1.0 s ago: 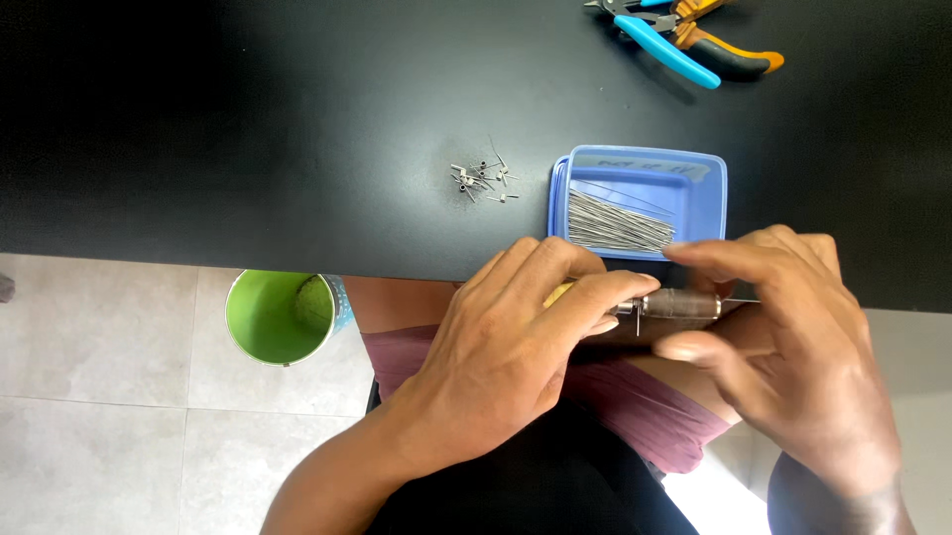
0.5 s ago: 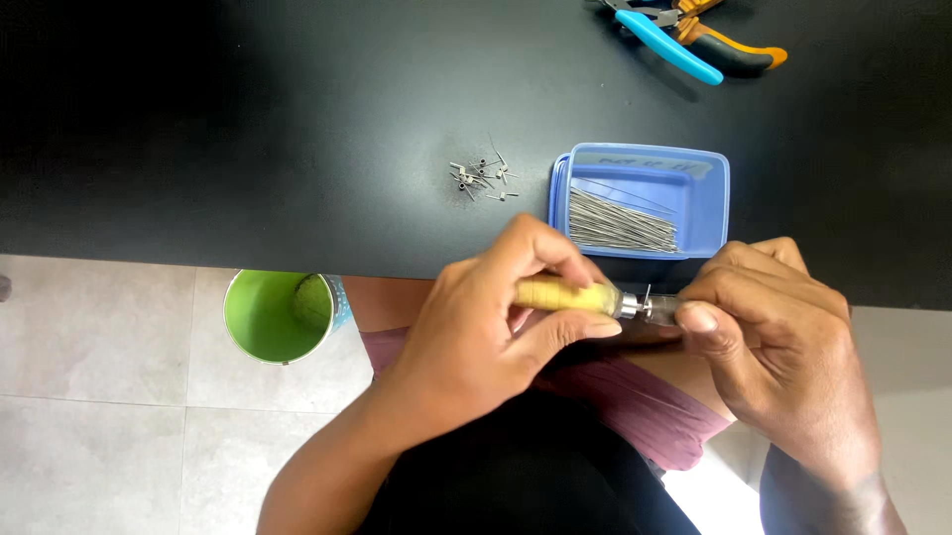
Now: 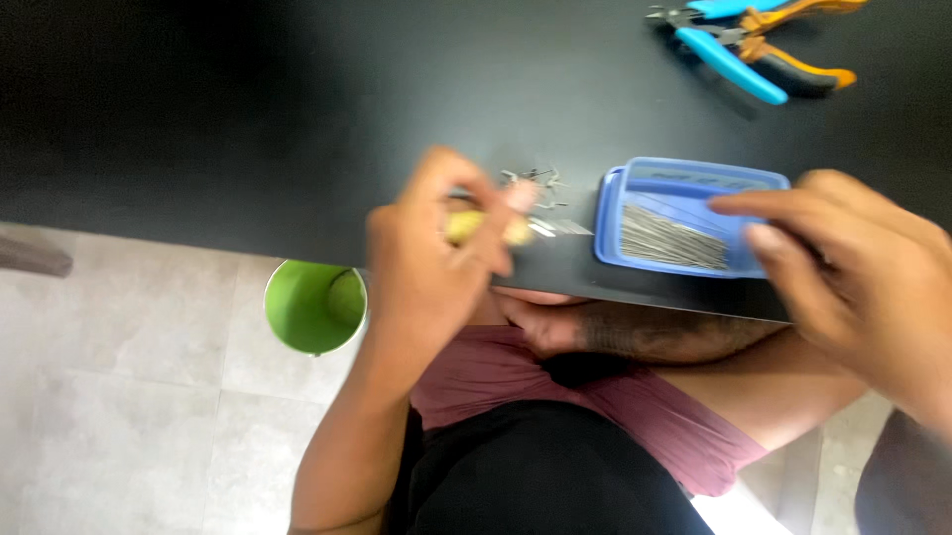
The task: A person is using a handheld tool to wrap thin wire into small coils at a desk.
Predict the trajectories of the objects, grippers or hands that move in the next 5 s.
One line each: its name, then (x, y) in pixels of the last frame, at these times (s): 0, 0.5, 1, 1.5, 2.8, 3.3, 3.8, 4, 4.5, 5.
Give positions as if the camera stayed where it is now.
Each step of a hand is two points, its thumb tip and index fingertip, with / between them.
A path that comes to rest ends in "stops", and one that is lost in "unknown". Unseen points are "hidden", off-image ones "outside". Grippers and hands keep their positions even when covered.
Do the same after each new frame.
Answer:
yellow-handled coiling rod: (494, 227) (516, 299) (593, 353) (596, 382) (591, 316) (609, 322) (647, 317) (654, 318) (607, 306) (609, 304)
brown cylindrical winding tool: (749, 293) (780, 259) (809, 228) hidden (738, 322) (706, 329) (717, 319) stops
thin wire piece: hidden hidden hidden (674, 402) (636, 256) (654, 281) (663, 305) (667, 314) (676, 337) (680, 333)
left hand: (531, 191)/(494, 213) (548, 273)/(524, 274) (607, 376)/(626, 349) (639, 396)/(649, 390) (621, 330)/(643, 316) (640, 335)/(661, 305) (636, 311)/(670, 307) (648, 321)/(693, 291) (619, 306)/(697, 299) (610, 308)/(700, 305)
right hand: (755, 225)/(712, 203) (678, 234)/(695, 230) (717, 265)/(726, 257) (705, 373)/(708, 376) (730, 356)/(763, 309) (723, 353)/(748, 317) (704, 342)/(753, 308) (753, 337)/(743, 325) (764, 324)/(747, 335) (770, 309)/(760, 349)

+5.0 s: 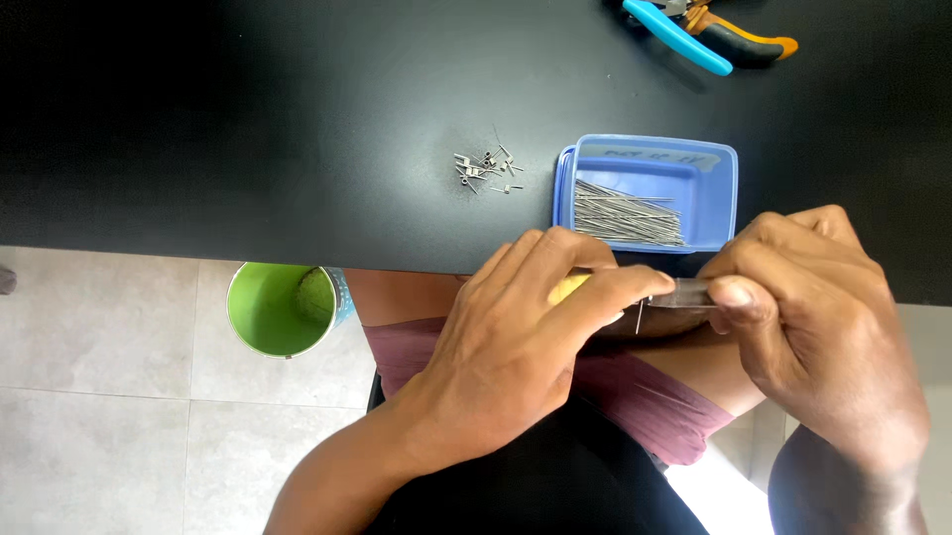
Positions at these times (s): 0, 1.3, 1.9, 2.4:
yellow-handled coiling rod: (570, 287) (549, 274) (393, 218) (550, 344)
brown cylindrical winding tool: (684, 293) (678, 290) (715, 237) (744, 195)
thin wire piece: (641, 312) (633, 279) hidden hidden
left hand: (571, 290)/(658, 282) (600, 277)/(549, 258) (411, 167)/(381, 206) (571, 341)/(572, 337)
right hand: (726, 282)/(720, 323) (677, 314)/(671, 271) (646, 209)/(673, 192) (664, 235)/(673, 227)

